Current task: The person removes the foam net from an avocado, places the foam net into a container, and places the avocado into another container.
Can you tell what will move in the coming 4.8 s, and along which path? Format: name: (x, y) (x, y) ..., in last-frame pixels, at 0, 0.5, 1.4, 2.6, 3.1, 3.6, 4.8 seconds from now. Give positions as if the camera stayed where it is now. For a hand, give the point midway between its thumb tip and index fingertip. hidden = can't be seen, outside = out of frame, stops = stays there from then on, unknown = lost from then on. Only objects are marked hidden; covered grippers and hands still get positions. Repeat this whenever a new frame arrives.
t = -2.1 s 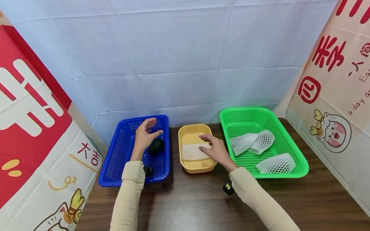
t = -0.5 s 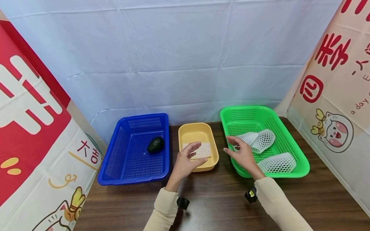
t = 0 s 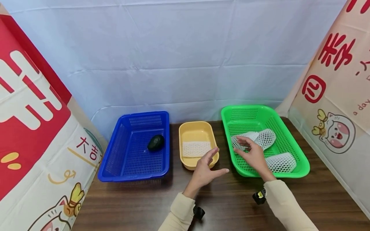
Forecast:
white foam net sleeve: (281, 163) (281, 163) (281, 163) (281, 163) (266, 163) (264, 162) (265, 156)
dark green avocado: (282, 164) (282, 164) (282, 164) (282, 164) (271, 164) (268, 163) (269, 157)
left hand: (227, 158) (239, 164) (242, 163) (245, 157) stops
right hand: (239, 143) (250, 147) (269, 154) (279, 161) (279, 164) (273, 164) (274, 157)

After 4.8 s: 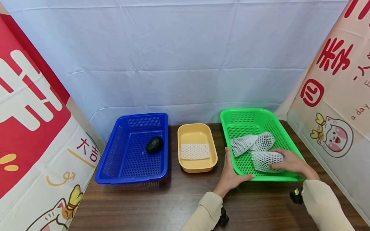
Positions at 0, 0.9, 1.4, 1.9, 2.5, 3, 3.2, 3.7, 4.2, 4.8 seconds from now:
white foam net sleeve: (267, 160) (269, 159) (266, 155) (261, 153) (256, 155) (250, 155) (248, 155) (244, 154) (239, 155) (233, 156)
dark green avocado: (269, 160) (272, 159) (269, 155) (265, 154) (260, 155) (254, 156) (252, 156) (246, 155) (241, 156) (235, 157)
left hand: (243, 159) (244, 158) (247, 149) (250, 146) (252, 148) (253, 150) (251, 150) (244, 149) (239, 150) (233, 153)
right hand: (273, 160) (274, 159) (272, 155) (266, 153) (260, 154) (253, 154) (252, 152) (253, 147) (250, 149) (243, 152)

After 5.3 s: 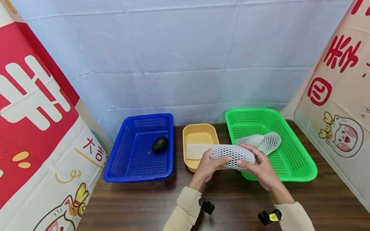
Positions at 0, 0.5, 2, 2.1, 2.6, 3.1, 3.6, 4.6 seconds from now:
white foam net sleeve: (232, 157) (226, 156) (215, 164) (215, 165) (213, 169) (210, 176) (208, 183) (205, 189)
dark green avocado: (234, 157) (227, 156) (216, 164) (216, 165) (214, 170) (211, 177) (208, 183) (205, 190)
left hand: (232, 153) (227, 153) (216, 163) (215, 165) (214, 169) (211, 176) (209, 182) (206, 188)
right hand: (243, 153) (238, 153) (226, 161) (225, 162) (223, 166) (220, 174) (217, 180) (214, 186)

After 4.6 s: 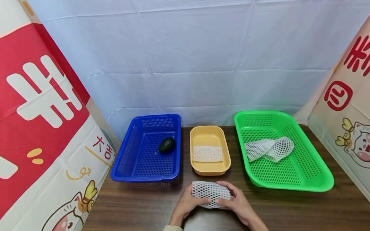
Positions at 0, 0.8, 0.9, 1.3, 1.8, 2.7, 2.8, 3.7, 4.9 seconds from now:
white foam net sleeve: (211, 193) (211, 194) (211, 194) (211, 196) (211, 196) (212, 196) (213, 196) (221, 195) (227, 168)
dark green avocado: (211, 194) (211, 195) (211, 195) (211, 196) (211, 196) (211, 196) (210, 196) (202, 193) (182, 165)
left hand: (213, 192) (211, 193) (210, 192) (203, 190) (194, 192) (209, 195) (210, 195) (208, 192) (185, 166)
right hand: (221, 191) (221, 191) (223, 190) (228, 190) (228, 191) (229, 191) (230, 191) (237, 188) (244, 161)

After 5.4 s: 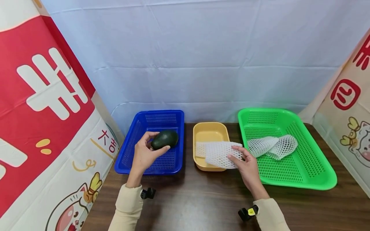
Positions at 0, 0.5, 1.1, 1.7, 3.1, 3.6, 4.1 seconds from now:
white foam net sleeve: (223, 155) (218, 141) (214, 141) (209, 141) (204, 145) stops
dark green avocado: (165, 140) (155, 122) (152, 117) (149, 124) (155, 138) stops
left hand: (169, 140) (160, 123) (156, 115) (156, 123) (162, 138) stops
right hand: (234, 151) (228, 138) (225, 137) (220, 137) (215, 145) stops

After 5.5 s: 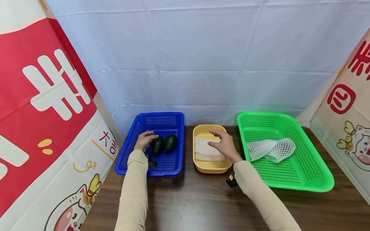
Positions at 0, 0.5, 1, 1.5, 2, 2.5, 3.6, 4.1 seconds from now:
left hand: (160, 134) (165, 121) (176, 116) (188, 119) (198, 123) (213, 134) (241, 156) (252, 162)
right hand: (213, 137) (219, 134) (225, 133) (235, 132) (250, 130) (266, 131) (286, 132) (287, 136)

